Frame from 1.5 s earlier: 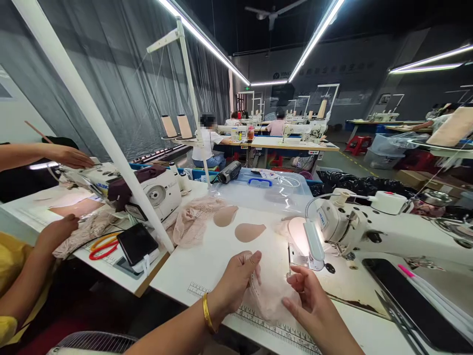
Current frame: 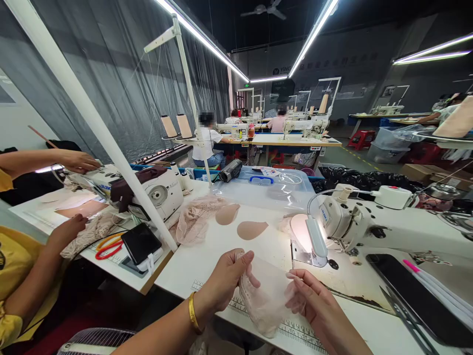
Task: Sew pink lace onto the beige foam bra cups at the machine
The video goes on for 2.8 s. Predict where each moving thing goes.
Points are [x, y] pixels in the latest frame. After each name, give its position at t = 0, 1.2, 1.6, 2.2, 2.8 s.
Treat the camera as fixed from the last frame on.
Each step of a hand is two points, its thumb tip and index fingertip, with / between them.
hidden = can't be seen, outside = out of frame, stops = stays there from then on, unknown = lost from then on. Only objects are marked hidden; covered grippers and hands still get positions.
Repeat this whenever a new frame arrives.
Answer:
pink lace piece: [266, 296] [281, 304] [295, 268] [305, 269] [307, 269]
beige foam bra cup: [251, 230] [281, 296] [297, 265] [308, 264] [310, 264]
left hand: [254, 250]/[247, 274] [294, 287]/[295, 270] [284, 267]/[285, 270] [297, 264]/[294, 268] [304, 269]/[298, 267]
right hand: [295, 273]/[288, 281] [303, 286]/[298, 281] [314, 283]/[298, 272] [331, 274]/[311, 268] [332, 273]/[316, 270]

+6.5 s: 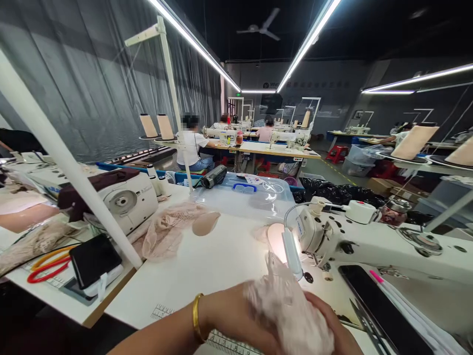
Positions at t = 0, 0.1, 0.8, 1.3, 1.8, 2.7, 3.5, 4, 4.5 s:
pink lace piece: [290, 311] [299, 332] [306, 321] [307, 324] [297, 312] [297, 300] [296, 286] [300, 286] [293, 283]
beige foam bra cup: hidden [292, 315] [298, 302] [299, 305] [294, 288] hidden hidden [286, 287] [283, 278]
foam bra cup with lace: [276, 240] [276, 240] [276, 240] [276, 240] [276, 240] [276, 240] [266, 234] stops
left hand: outside/[295, 344] [271, 354]/outside [283, 307]/[281, 313] [281, 309]/[280, 314] [279, 286]/[272, 282] unknown
right hand: [300, 325]/[295, 291] [302, 309]/[292, 309] [308, 286]/[293, 281] [310, 288]/[294, 282] [310, 288]/[300, 291] [314, 276]/[304, 269] [316, 285]/[300, 282] [315, 289]/[304, 289] [306, 287]/[295, 272]

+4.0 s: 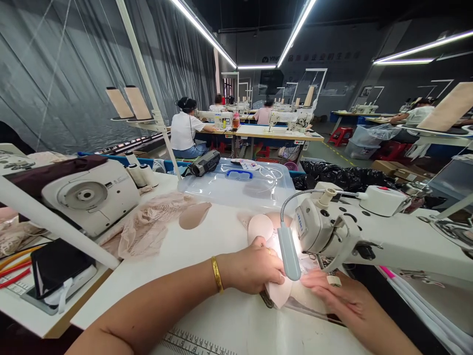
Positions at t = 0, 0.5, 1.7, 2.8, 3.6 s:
pink lace piece: [297, 288] [289, 282] [284, 276] [279, 263] [275, 246]
beige foam bra cup: [281, 289] [278, 276] [277, 275] [276, 253] [273, 237]
foam bra cup with lace: [260, 228] [260, 226] [258, 225] [253, 230] [250, 223]
left hand: [261, 276]/[268, 284] [261, 266]/[268, 275] [263, 267]/[266, 275] [273, 284]/[267, 291] [249, 243]/[250, 248]
right hand: [314, 293]/[302, 290] [303, 286]/[291, 268] [312, 279]/[310, 278] [302, 295]/[292, 295] [304, 284]/[294, 270]

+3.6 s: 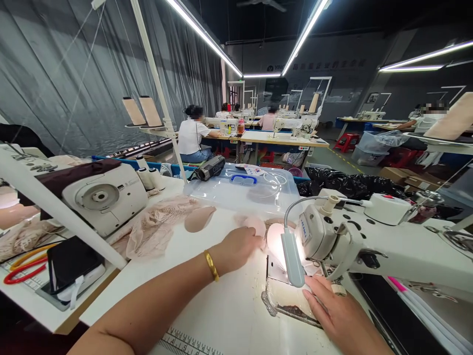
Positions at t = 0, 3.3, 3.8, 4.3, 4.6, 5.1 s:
dark metal thread snips: hidden hidden [248, 342] [290, 336] outside outside
pink lace piece: hidden hidden [245, 326] [243, 299] [251, 302] [224, 336]
left hand: [253, 247]/[253, 252] [227, 271]/[238, 250] outside/[270, 289] [217, 276]/[229, 265] [234, 299]/[236, 301] [241, 301]/[252, 277]

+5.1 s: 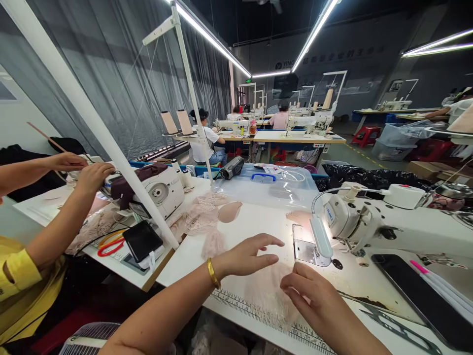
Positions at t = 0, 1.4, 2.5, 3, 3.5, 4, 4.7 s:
beige foam bra cup: [229, 212] [229, 212] [239, 210] [293, 275] [295, 292] [296, 259] [310, 258]
pink lace piece: [269, 290] [271, 292] [281, 297] [281, 297] [288, 318] [277, 253] [292, 260]
left hand: [282, 264]/[286, 251] [280, 247]/[275, 244] [235, 210]/[241, 209] [282, 259]/[277, 265] [302, 291]/[300, 274] [285, 279]/[277, 271] [294, 255]/[293, 258]
right hand: [291, 286]/[285, 297] [309, 267]/[309, 269] [311, 261]/[306, 263] [317, 257]/[305, 259] [327, 279]/[323, 267] [316, 278]/[305, 277] [332, 269]/[314, 268]

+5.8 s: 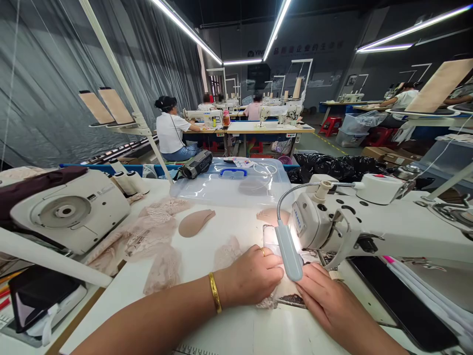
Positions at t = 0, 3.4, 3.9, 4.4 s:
beige foam bra cup: [284, 282] hidden [291, 308] [292, 303]
pink lace piece: [266, 290] outside [281, 331] [283, 329]
left hand: [274, 278]/[271, 281] outside [276, 318]/[275, 318] [278, 314]/[274, 315]
right hand: [303, 285]/[295, 292] [302, 337]/[291, 325] [307, 283]/[291, 284] [310, 281]/[290, 271]

